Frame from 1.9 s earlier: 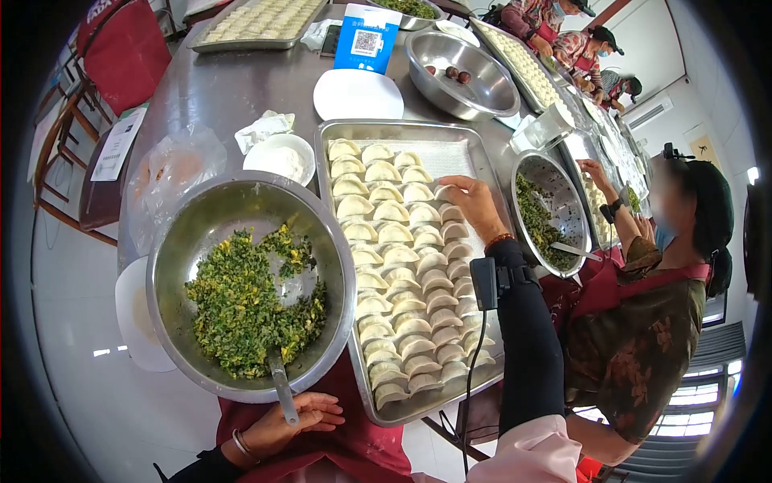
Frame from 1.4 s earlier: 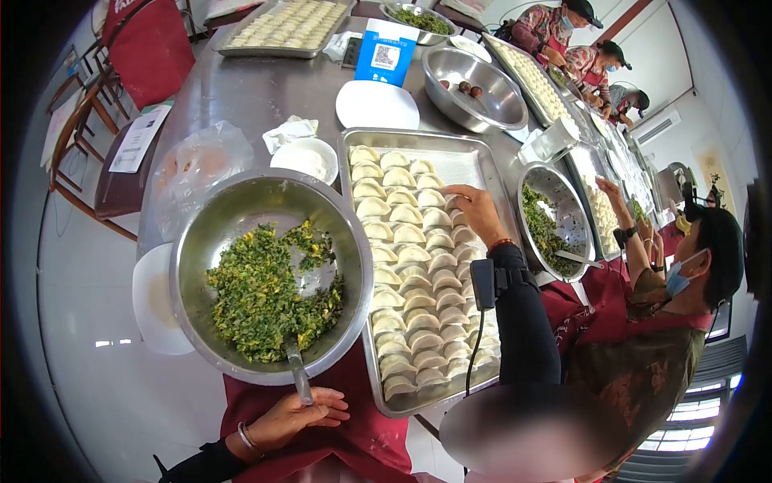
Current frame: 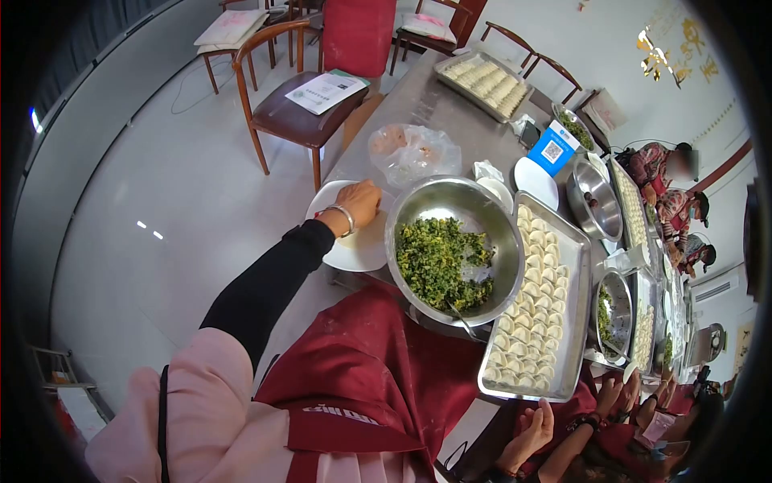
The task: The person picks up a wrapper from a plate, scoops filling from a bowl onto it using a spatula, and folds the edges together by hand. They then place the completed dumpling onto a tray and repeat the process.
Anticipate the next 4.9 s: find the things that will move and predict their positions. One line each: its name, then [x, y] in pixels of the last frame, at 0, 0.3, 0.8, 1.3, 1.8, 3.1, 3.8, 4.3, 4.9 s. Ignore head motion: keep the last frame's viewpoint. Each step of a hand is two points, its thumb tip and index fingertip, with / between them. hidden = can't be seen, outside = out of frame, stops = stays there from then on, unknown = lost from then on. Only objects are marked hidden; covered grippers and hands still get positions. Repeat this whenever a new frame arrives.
round dumpling wrapper: [368, 225] [363, 225] [337, 219] [341, 227] [317, 237] [385, 277] [397, 273] stops
flat metal spatula: [462, 320] [462, 320] [462, 320] [462, 320] [462, 320] [494, 298] [471, 247] [482, 280] [485, 278]
left hand: [373, 208]/[372, 203] [355, 230]/[360, 226] [322, 218]/[321, 209] [340, 230]/[331, 226] [308, 224]/[311, 217] [379, 257]/[396, 255] [400, 262]/[410, 255] stops
right hand: [543, 409]/[546, 400] [538, 404]/[540, 395] [530, 381]/[532, 369] [518, 385]/[518, 374] [512, 389]/[513, 378] [496, 289]/[491, 290] [473, 228]/[470, 226] [480, 284]/[478, 276] [493, 279]/[490, 280]

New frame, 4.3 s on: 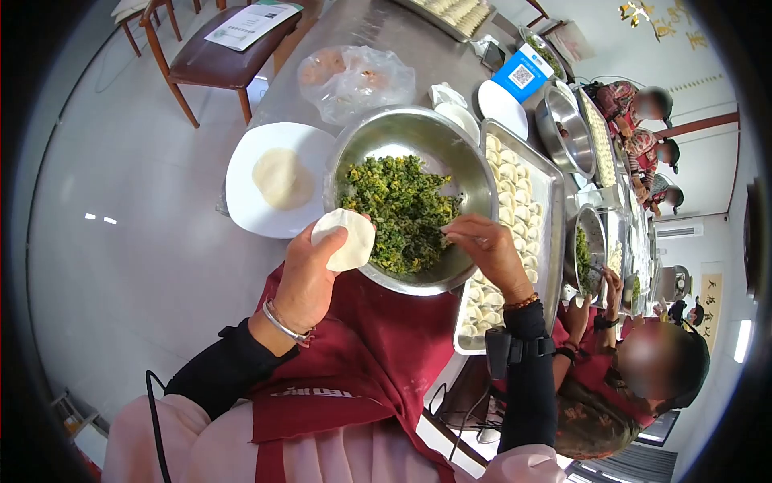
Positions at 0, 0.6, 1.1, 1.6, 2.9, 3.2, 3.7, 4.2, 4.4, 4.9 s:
round dumpling wrapper: [344, 240] [346, 240] [348, 242] [346, 242] [372, 250] [362, 246] [361, 246] [370, 256] [370, 262] [377, 281]
flat metal spatula: [451, 234] [454, 230] [446, 226] [455, 223] [466, 220] [443, 218] [449, 220] [387, 296] [432, 279] [429, 278]
left hand: [343, 233]/[356, 215] [345, 233]/[358, 216] [346, 235]/[357, 216] [346, 233]/[359, 217] [356, 233]/[379, 222] [346, 232]/[370, 221] [343, 228]/[367, 217] [354, 235]/[377, 227] [352, 240]/[380, 230] [359, 258]/[389, 251]
right hand: [449, 241]/[447, 231] [466, 235]/[461, 235] [460, 215]/[447, 216] [483, 221]/[466, 219] [473, 218]/[465, 214] [463, 211]/[446, 211] [484, 222]/[466, 216] [392, 328]/[383, 313] [471, 306]/[457, 291] [468, 283]/[448, 276]

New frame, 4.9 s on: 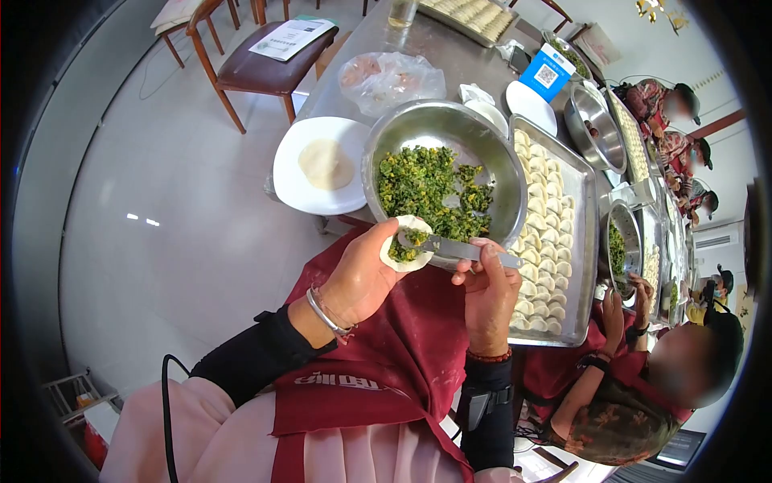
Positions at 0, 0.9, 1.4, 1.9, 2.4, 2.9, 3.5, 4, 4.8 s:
flat metal spatula: [458, 250] [491, 235] [477, 254] [500, 258] [466, 262] [463, 263] [497, 274] [448, 289] [458, 296]
left hand: [390, 220]/[419, 218] [395, 219]/[422, 218] [401, 226]/[430, 225] [399, 224]/[425, 221] [400, 234]/[429, 233] stops
right hand: [493, 247]/[475, 242] [507, 234]/[497, 232] [510, 258]/[492, 252] [516, 266]/[506, 254] [498, 258]/[484, 253] [496, 260]/[485, 257] [520, 284]/[506, 272] [455, 309]/[461, 297] [455, 313]/[460, 301]

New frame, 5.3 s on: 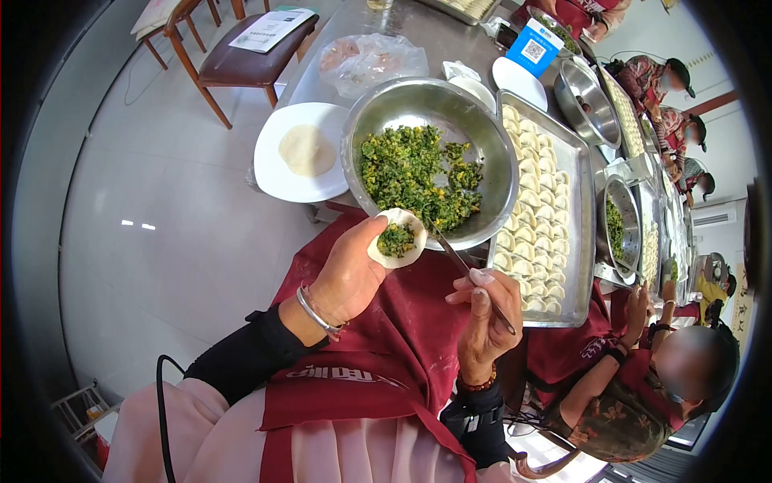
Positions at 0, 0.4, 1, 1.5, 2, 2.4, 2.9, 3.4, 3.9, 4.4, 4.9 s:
round dumpling wrapper: [397, 238] [397, 239] [398, 239] [399, 239] [400, 238] [401, 239] [402, 239] [403, 241] [404, 243] [405, 255] [403, 247]
flat metal spatula: [466, 270] [458, 270] [465, 272] [470, 270] [474, 269] [467, 271] [434, 280] [435, 284] [458, 268] [456, 257] [492, 229]
left hand: [379, 218]/[407, 214] [381, 220]/[408, 214] [381, 220]/[408, 214] [382, 221]/[409, 215] [384, 220]/[410, 213] [386, 219]/[412, 214] [387, 221]/[416, 216] [389, 223]/[418, 219] [388, 222]/[417, 220] [393, 230]/[424, 232] [388, 223]/[419, 222]
right hand: [476, 289]/[474, 272] [471, 289]/[468, 274] [482, 290]/[477, 274] [488, 287]/[480, 272] [490, 283]/[483, 269] [483, 286]/[477, 273] [432, 308]/[435, 295] [433, 310]/[437, 298] [480, 290]/[477, 277] [491, 248]/[475, 247] [508, 228]/[499, 224]

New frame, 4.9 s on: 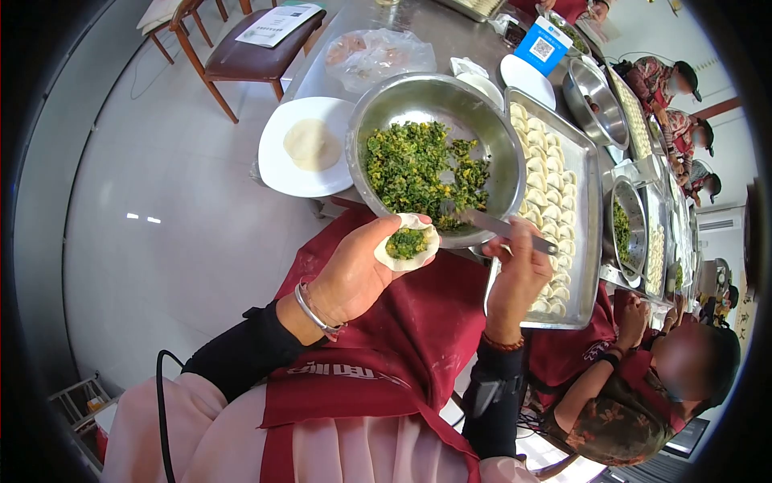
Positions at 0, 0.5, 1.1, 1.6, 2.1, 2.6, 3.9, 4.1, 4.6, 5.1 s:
round dumpling wrapper: [407, 244] [409, 259] [413, 295] [408, 303] [418, 312] [437, 303] [431, 322] [436, 325] [425, 326] [432, 327]
flat metal spatula: [498, 228] [480, 260] stops
left hand: [392, 219]/[423, 219] [395, 235]/[427, 233] [402, 273]/[435, 271] [400, 280]/[432, 277] [432, 332]/[440, 303] [438, 318]/[453, 283] [436, 338]/[455, 297] [432, 341]/[454, 301] [436, 341]/[452, 305] [428, 340]/[448, 297]
right hand: [514, 228]/[505, 223] [444, 288]/[452, 263] [421, 323]/[423, 313] [418, 324]/[425, 318] [429, 311]/[438, 305] [447, 318]/[473, 296] [442, 327]/[457, 323] [436, 329]/[458, 320] [439, 333]/[452, 330] [432, 327]/[453, 323]

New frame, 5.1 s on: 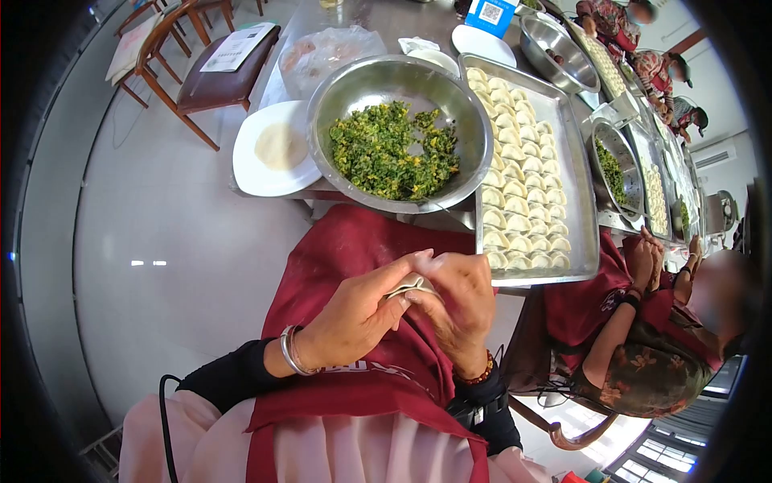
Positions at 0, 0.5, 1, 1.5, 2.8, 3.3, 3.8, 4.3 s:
round dumpling wrapper: [410, 287] [403, 285] [417, 281] [447, 255] [424, 273] [430, 275] [428, 286] [423, 289]
left hand: [409, 302]/[422, 255] [410, 296]/[425, 258] [429, 292]/[441, 251] [447, 266]/[449, 219] [417, 290]/[439, 244] [422, 284]/[432, 250] [419, 287]/[430, 256] [412, 289]/[423, 257]
right hand: [410, 288]/[428, 278] [413, 291]/[433, 277] [434, 284]/[447, 270] [459, 261]/[473, 247] [420, 275]/[438, 263] [428, 276]/[446, 258] [441, 274]/[451, 264] [431, 274]/[435, 262]

